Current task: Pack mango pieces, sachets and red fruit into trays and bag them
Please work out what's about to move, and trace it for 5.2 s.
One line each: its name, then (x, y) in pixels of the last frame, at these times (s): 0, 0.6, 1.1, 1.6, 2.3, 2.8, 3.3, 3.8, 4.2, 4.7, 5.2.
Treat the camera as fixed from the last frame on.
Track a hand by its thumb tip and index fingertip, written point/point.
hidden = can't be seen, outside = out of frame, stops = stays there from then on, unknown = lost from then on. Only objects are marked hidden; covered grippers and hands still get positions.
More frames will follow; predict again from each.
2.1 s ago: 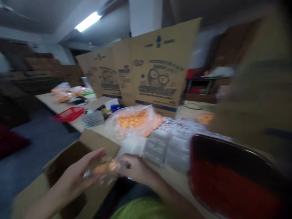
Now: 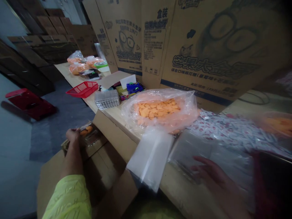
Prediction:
clear compartment tray: (233, 170) (233, 170) (233, 170) (233, 170) (232, 173) (232, 173) (233, 173) (241, 173) (232, 169) (163, 149) (153, 140)
right hand: (198, 168)/(196, 158) (234, 166)/(228, 159) (235, 149)/(232, 149) (235, 147)/(231, 148) (227, 146)/(222, 142) (225, 147)/(222, 143) (226, 148)/(223, 142) (233, 143)/(229, 136) (241, 132)/(236, 126) (167, 112)/(163, 112) (161, 112)/(160, 112)

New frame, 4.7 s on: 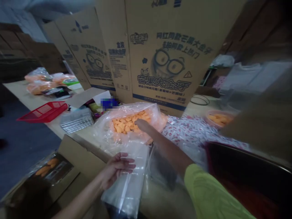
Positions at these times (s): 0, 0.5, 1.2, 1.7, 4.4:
clear compartment tray: (133, 165) (126, 158) (123, 160) (126, 163) (178, 151)
orange mango piece: hidden hidden (123, 145) (129, 147) (183, 138)
left hand: (129, 165)/(126, 155) (120, 157)/(120, 149) (120, 161)/(120, 150) (119, 164)/(120, 153) (178, 157)/(178, 141)
right hand: (138, 124)/(135, 125) (132, 126)/(132, 126) (120, 133)/(120, 134) unknown

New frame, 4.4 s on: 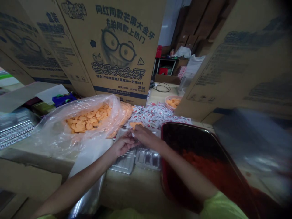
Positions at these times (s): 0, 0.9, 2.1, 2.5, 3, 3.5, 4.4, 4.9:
clear compartment tray: (136, 137) (138, 139) (152, 146) (152, 147) (155, 147) stops
orange mango piece: (138, 125) (141, 126) (153, 130) (154, 132) (158, 132) (160, 133) stops
orange mango piece: (133, 125) (135, 125) (147, 130) (148, 132) (151, 132) (153, 132) stops
white and red sachet: hidden (135, 134) (148, 139) (148, 141) (152, 142) (154, 142) stops
white and red sachet: hidden hidden (160, 138) (161, 140) (164, 142) stops
left hand: (134, 143)/(135, 128) (134, 144)/(135, 129) (147, 150)/(147, 133) (148, 150)/(148, 136) (149, 150)/(150, 135) stops

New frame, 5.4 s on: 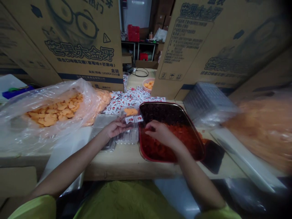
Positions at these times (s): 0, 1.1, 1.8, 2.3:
right hand: (147, 132)/(146, 131) (140, 130)/(138, 130) (166, 150)/(166, 149) (171, 144)/(164, 144)

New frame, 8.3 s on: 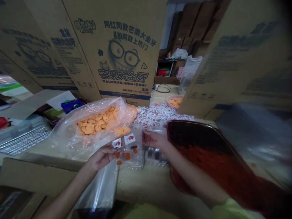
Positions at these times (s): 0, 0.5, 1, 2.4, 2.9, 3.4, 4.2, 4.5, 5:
left hand: (117, 151)/(121, 138) (116, 152)/(120, 143) (117, 152)/(120, 143) (122, 150)/(125, 141) (121, 150)/(123, 144) stops

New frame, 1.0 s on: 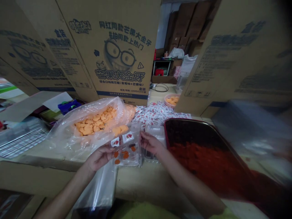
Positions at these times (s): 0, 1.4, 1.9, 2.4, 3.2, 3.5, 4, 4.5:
right hand: (140, 133)/(140, 134) (142, 130)/(143, 133) (142, 132)/(142, 132) (143, 130)/(143, 131) (141, 129)/(143, 131) (140, 130)/(142, 131) (142, 133)/(143, 129) (142, 133)/(145, 128)

